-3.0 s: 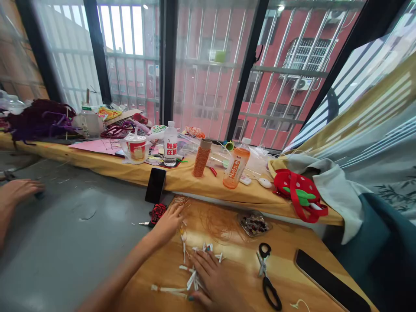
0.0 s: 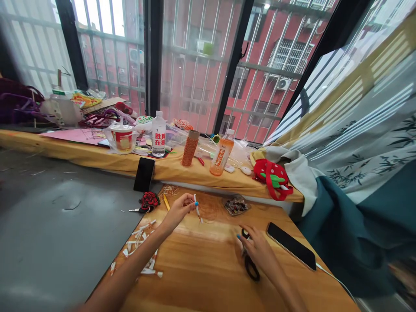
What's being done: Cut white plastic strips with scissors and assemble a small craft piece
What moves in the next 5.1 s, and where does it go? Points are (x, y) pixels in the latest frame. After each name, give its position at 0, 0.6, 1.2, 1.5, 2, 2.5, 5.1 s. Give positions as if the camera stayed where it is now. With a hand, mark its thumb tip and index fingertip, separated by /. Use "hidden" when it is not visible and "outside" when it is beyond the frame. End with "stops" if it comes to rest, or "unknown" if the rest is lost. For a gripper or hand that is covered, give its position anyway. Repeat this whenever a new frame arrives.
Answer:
tied white strip bundle: (197, 207) (205, 215) (204, 219) (206, 224) (209, 222) (204, 225) (202, 236)
left hand: (199, 203)/(195, 202) (205, 213)/(206, 199) (200, 214)/(203, 216) (200, 224)/(201, 223) (199, 230)/(205, 228) (198, 223)/(205, 224) unknown
right hand: (239, 236)/(236, 225) (212, 218)/(209, 216) (206, 224)/(203, 214) (211, 227)/(204, 226) (216, 225)/(209, 225) (229, 221)/(225, 213) (205, 229)/(202, 233)

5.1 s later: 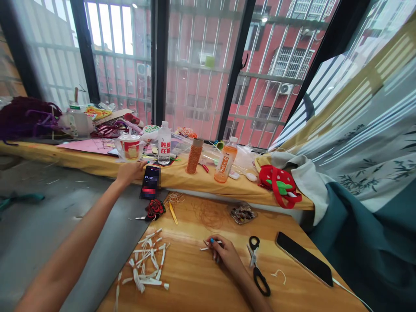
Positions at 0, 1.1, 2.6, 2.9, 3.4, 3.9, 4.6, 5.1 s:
tied white strip bundle: (207, 247) (208, 247) (211, 244) (212, 242) (213, 244) (211, 244) (209, 245) (218, 244)
right hand: (210, 240)/(207, 244) (214, 242)/(205, 239) (214, 247)/(209, 252) (215, 245)/(212, 253) (213, 243)/(213, 255) (215, 246)/(213, 256) (213, 251)/(208, 258) (221, 240)/(221, 248)

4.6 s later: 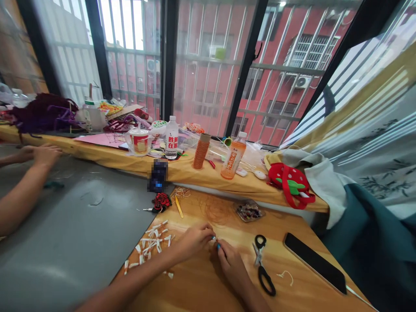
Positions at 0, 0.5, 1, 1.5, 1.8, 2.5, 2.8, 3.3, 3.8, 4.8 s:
tied white strip bundle: (214, 240) (223, 240) (223, 241) (218, 241) (217, 241) (220, 242) (218, 245) (218, 242) (226, 245) (227, 249)
left hand: (211, 236)/(216, 237) (212, 241)/(218, 244) (209, 243)/(217, 247) (214, 236)/(214, 239) (213, 237)/(214, 241) (215, 237)/(215, 243) (211, 236)/(213, 240) (211, 247)/(217, 245) (209, 246)/(218, 252) (213, 250)/(218, 258)
right hand: (218, 246)/(213, 252) (227, 236)/(226, 244) (231, 235)/(228, 235) (221, 237)/(227, 243) (211, 250)/(210, 255) (216, 241)/(210, 243) (214, 244)/(211, 254) (219, 244)/(219, 260) (225, 238)/(222, 238) (228, 237)/(227, 245)

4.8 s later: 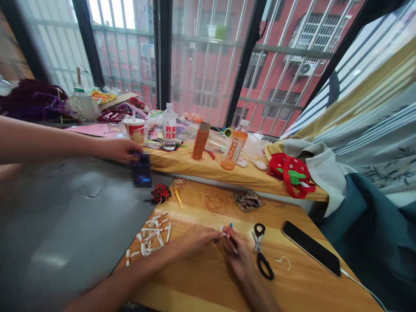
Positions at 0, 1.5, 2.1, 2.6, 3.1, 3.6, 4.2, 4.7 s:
black-handled scissors: (260, 250) (260, 250) (261, 252) (271, 268) (263, 254) (252, 260) (247, 254) (255, 250)
tied white strip bundle: (227, 237) (229, 244) (213, 213) (212, 211) (217, 209) (231, 210) (230, 211) (228, 215)
left hand: (213, 239)/(218, 245) (212, 223)/(220, 215) (206, 212)/(209, 216) (204, 208)/(207, 212) (209, 206)/(211, 209) (220, 199)/(225, 203) (219, 199)/(225, 204) (220, 204)/(224, 210)
right hand: (228, 227)/(227, 234) (231, 230)/(234, 246) (254, 241)/(251, 228) (283, 282)/(266, 245) (271, 265)/(273, 262) (243, 268)/(248, 269) (236, 263)/(257, 274) (240, 254)/(259, 273)

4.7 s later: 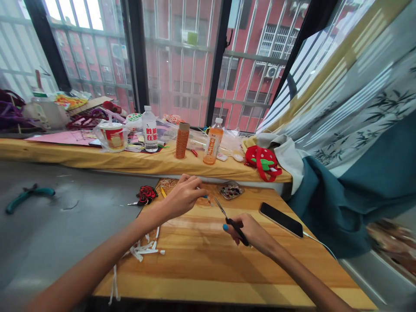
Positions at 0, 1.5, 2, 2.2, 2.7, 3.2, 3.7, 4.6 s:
black-handled scissors: (231, 223) (235, 238) (236, 240) (236, 240) (236, 242) (219, 239) (214, 239) (208, 240)
tied white strip bundle: (209, 198) (181, 207) stops
tied white strip bundle: hidden hidden (173, 203) (179, 199) (188, 196) (196, 206) stops
left hand: (201, 191)/(206, 196) (160, 228)/(155, 225) (169, 207)/(171, 202) (179, 207)/(179, 205) (193, 197)/(189, 204) (199, 200)/(194, 206) (201, 204)/(195, 210) (198, 200)/(190, 208)
right hand: (220, 228)/(236, 241) (228, 237)/(236, 250) (229, 241)/(237, 254) (230, 243)/(237, 256) (228, 247)/(238, 257) (209, 246)/(222, 257) (204, 245)/(217, 259) (198, 243)/(208, 262)

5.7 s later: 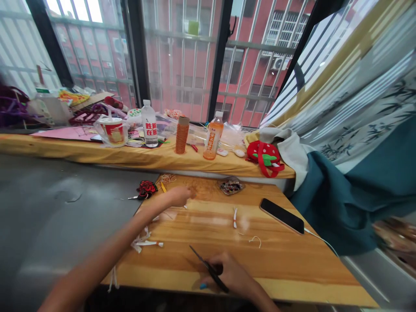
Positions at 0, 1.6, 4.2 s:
small black smartphone: hidden (92, 207) (131, 161)

